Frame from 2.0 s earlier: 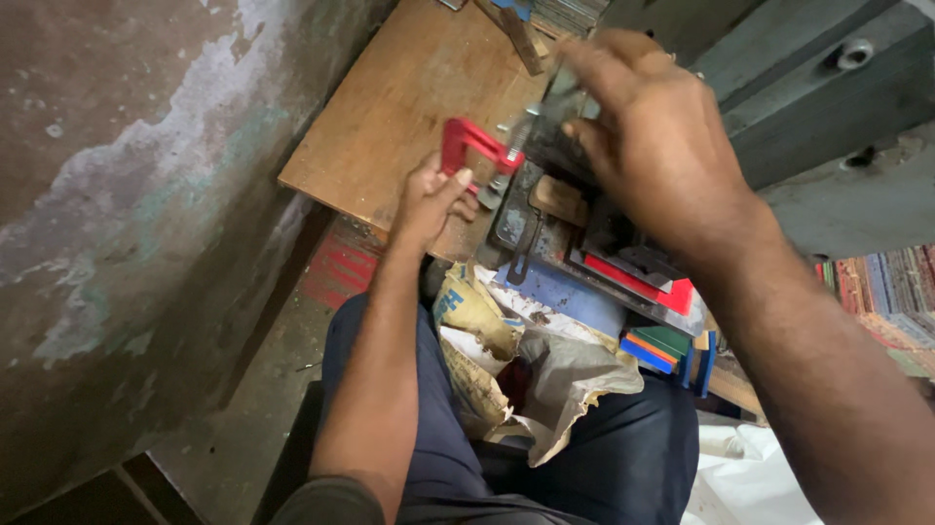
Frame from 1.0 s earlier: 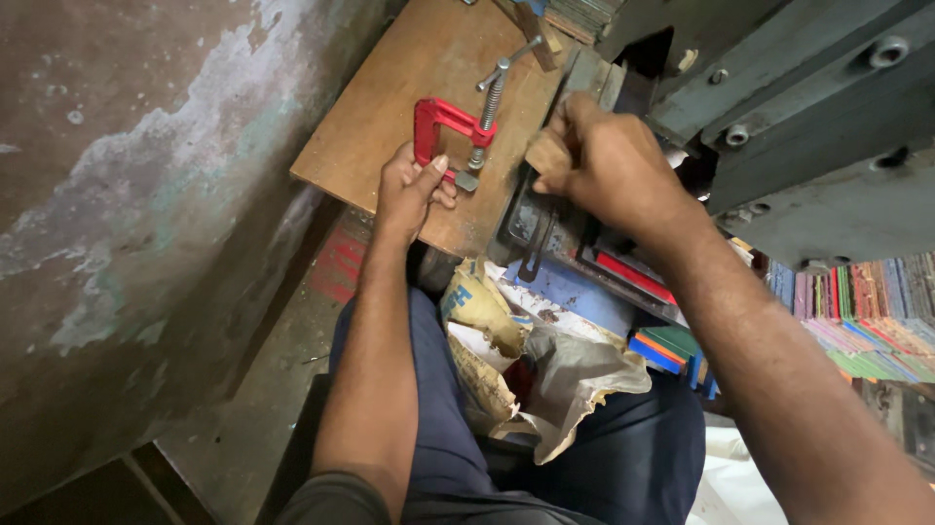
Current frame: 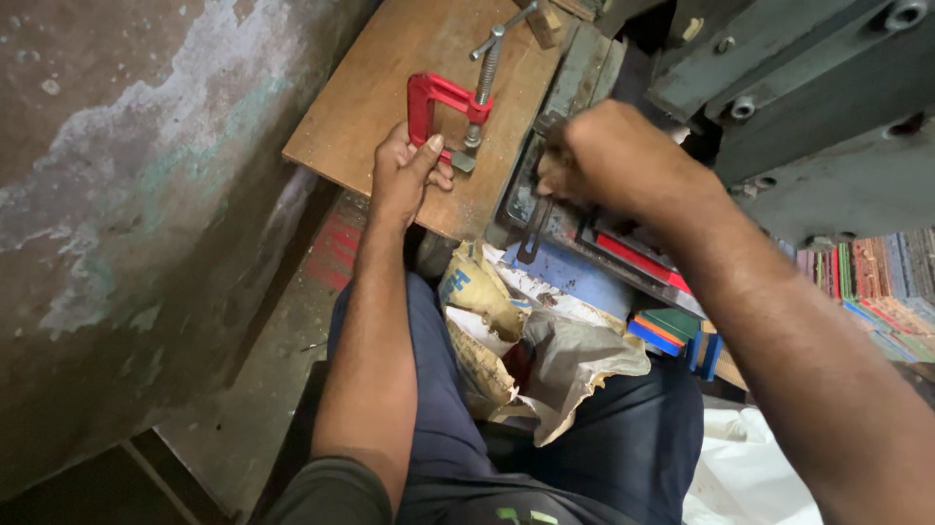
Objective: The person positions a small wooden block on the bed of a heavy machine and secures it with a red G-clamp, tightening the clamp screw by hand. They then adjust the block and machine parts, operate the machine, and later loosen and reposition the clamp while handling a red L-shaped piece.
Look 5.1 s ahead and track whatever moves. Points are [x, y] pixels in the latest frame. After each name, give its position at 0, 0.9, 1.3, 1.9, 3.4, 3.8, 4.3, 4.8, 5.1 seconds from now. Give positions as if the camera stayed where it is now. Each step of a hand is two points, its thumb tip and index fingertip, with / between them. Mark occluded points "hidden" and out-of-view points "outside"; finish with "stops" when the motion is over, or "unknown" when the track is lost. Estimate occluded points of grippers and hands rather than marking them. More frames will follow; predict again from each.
small wooden block: [552, 169] [548, 182] [546, 146] [545, 180] [554, 176] stops
right hand: [558, 182]/[560, 174] [548, 189]/[550, 179] [540, 164]/[577, 127] [560, 208]/[555, 192] [570, 190]/[577, 172] [566, 195]/[575, 174] [555, 178]/[548, 164] stops

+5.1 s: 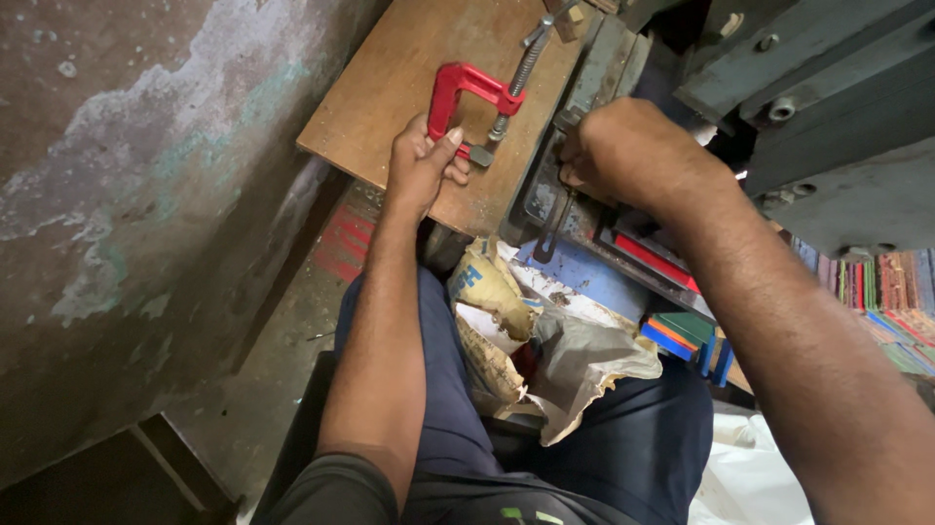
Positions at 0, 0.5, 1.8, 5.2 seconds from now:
red G-clamp: [469, 85] [462, 89] [520, 126] [493, 92]
small wooden block: [570, 169] [572, 171] [590, 169] [590, 169]
left hand: [460, 128]/[458, 122] [458, 128]/[457, 122] [477, 159]/[488, 142] [439, 121]/[448, 108]
right hand: [572, 176]/[565, 159] [573, 177]/[565, 159] [600, 92]/[589, 35] [710, 24]/[705, 27]

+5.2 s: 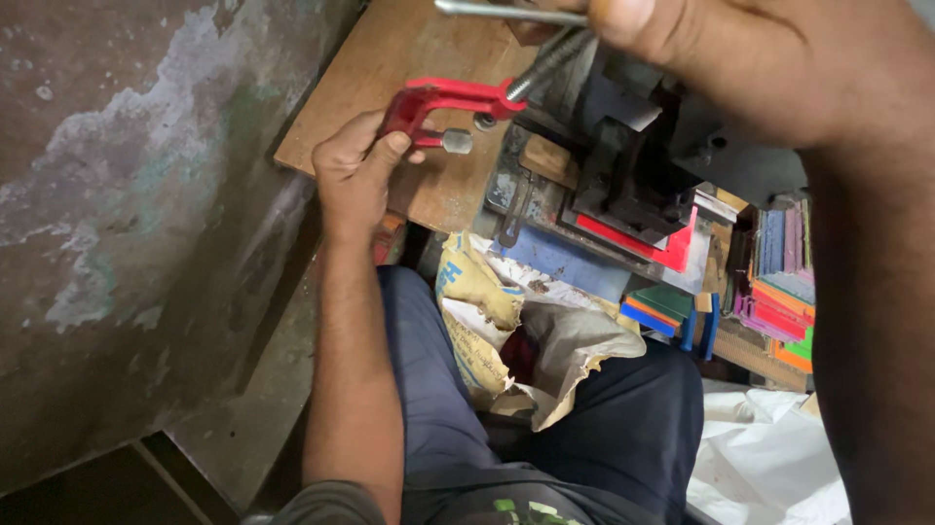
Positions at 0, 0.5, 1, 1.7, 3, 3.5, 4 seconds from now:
red G-clamp: [444, 98] [426, 73] [465, 101] [417, 73] [427, 71] [430, 67] [444, 74]

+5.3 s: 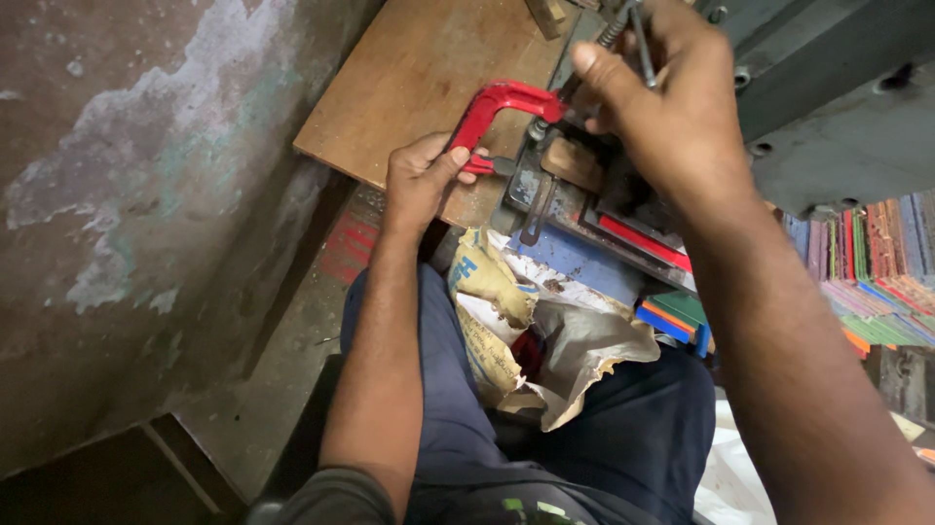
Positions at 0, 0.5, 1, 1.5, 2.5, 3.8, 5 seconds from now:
red G-clamp: [504, 101] [485, 83] [539, 92] [537, 85] [487, 71] [538, 114] [551, 121]
left hand: [465, 150]/[474, 142] [454, 129]/[495, 142] [511, 140]/[524, 152] [508, 146]/[528, 156] [459, 121]/[455, 98] [500, 145]/[501, 126] [505, 145]/[510, 131]
right hand: [580, 51]/[601, 40] outside outside outside [564, 5]/outside [638, 65]/[607, 15] [641, 46]/[651, 27]

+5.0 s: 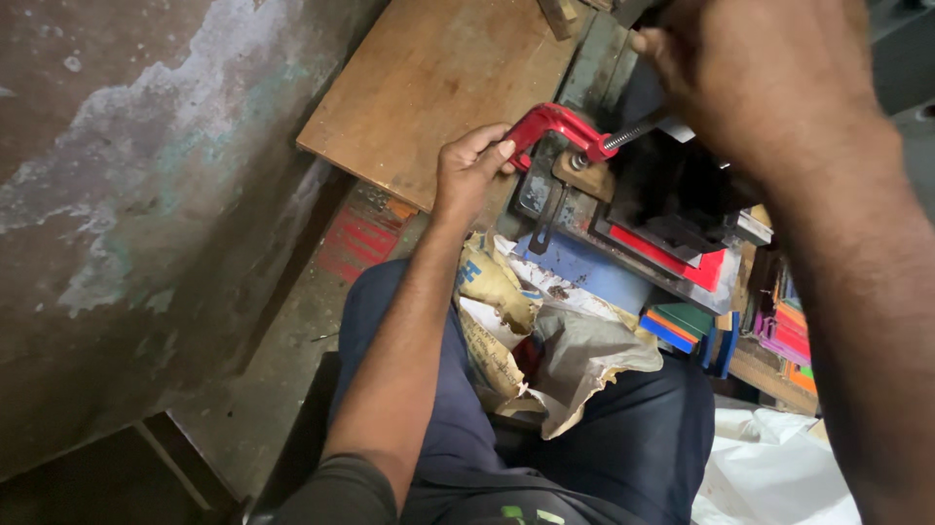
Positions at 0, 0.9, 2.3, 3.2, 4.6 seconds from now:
red G-clamp: [560, 122] [561, 119] [560, 115] [370, 58] [414, 90]
left hand: [511, 144]/[516, 130] [512, 142]/[517, 129] [515, 139]/[520, 127] [356, 128]/[357, 121] [489, 171]/[489, 156]
right hand: [659, 51]/[669, 31] [642, 107]/[651, 19] [646, 78]/[676, 24] [741, 325]/[743, 315] [711, 345]/[729, 350]

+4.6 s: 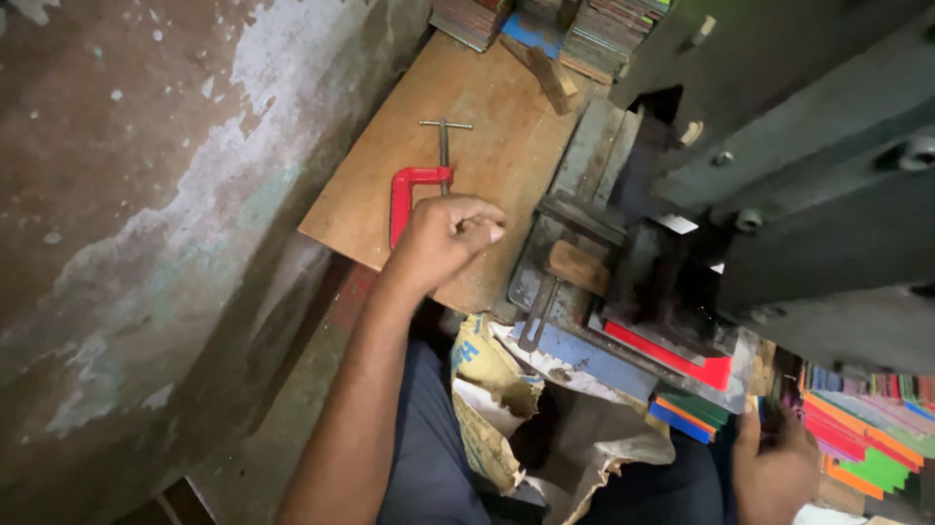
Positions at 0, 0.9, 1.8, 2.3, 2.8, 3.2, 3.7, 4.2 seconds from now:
small wooden block: [579, 267] [579, 267] [579, 267] [579, 267] [579, 267] [579, 267] [565, 244] [565, 235]
thin light wooden strip: [517, 51] [518, 55] [502, 140] [499, 180] [517, 238] [523, 242] [528, 240] [530, 247]
left hand: [498, 236]/[498, 221] [517, 94]/[526, 74] [493, 143]/[474, 135] [485, 187]/[487, 178] [509, 239]/[502, 230] [514, 235]/[508, 229] [525, 253]/[517, 228] [527, 260]/[519, 240]

